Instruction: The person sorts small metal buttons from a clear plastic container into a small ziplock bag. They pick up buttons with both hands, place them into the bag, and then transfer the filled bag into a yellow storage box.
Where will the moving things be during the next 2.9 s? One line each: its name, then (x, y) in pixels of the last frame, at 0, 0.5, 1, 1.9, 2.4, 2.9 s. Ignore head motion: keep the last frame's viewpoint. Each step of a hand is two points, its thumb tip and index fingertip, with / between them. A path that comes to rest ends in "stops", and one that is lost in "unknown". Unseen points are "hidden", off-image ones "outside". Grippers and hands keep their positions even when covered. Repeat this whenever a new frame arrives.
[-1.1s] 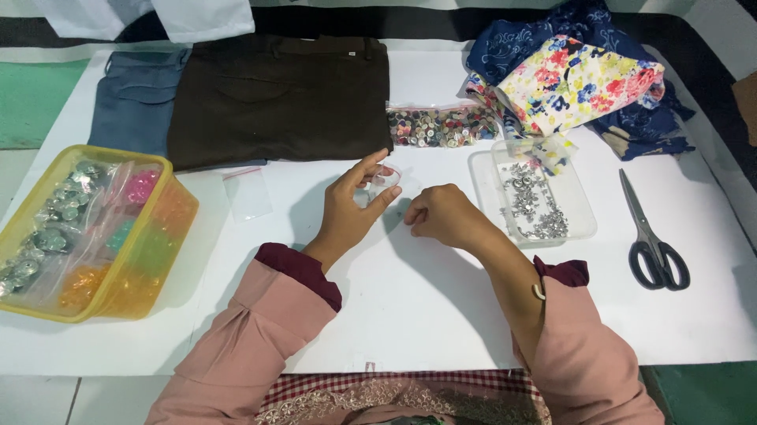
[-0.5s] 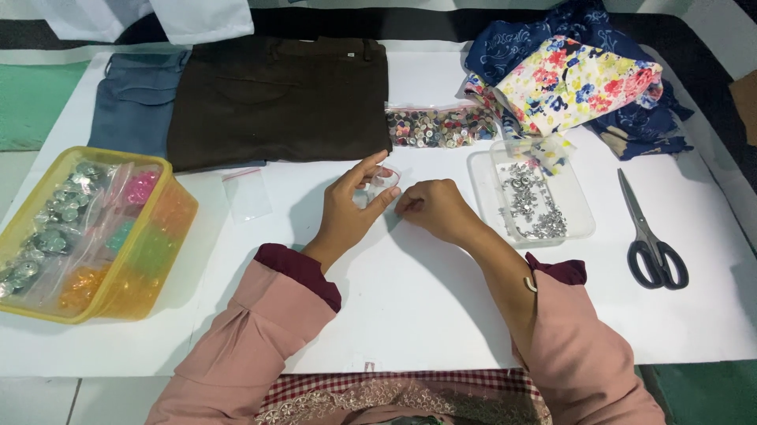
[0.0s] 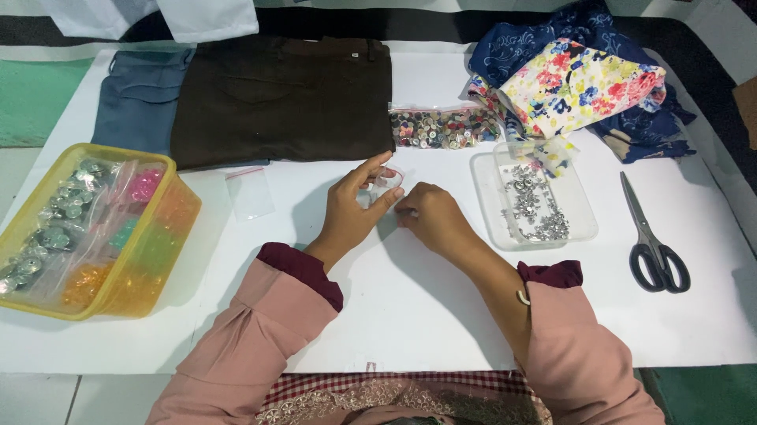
small clear ziplock bag with metal buttons: (380, 190) (379, 191) (385, 193) (386, 197) (398, 203) (388, 201)
left hand: (399, 191)/(389, 153) (399, 191)/(390, 154) (405, 196)/(395, 157) (392, 188)/(395, 155) (397, 181)/(405, 178) (386, 201)/(384, 196)
right hand: (405, 216)/(400, 208) (407, 216)/(401, 215) (417, 178)/(418, 169) (404, 193)/(395, 186) (403, 183)/(404, 161) (392, 185)/(397, 162)

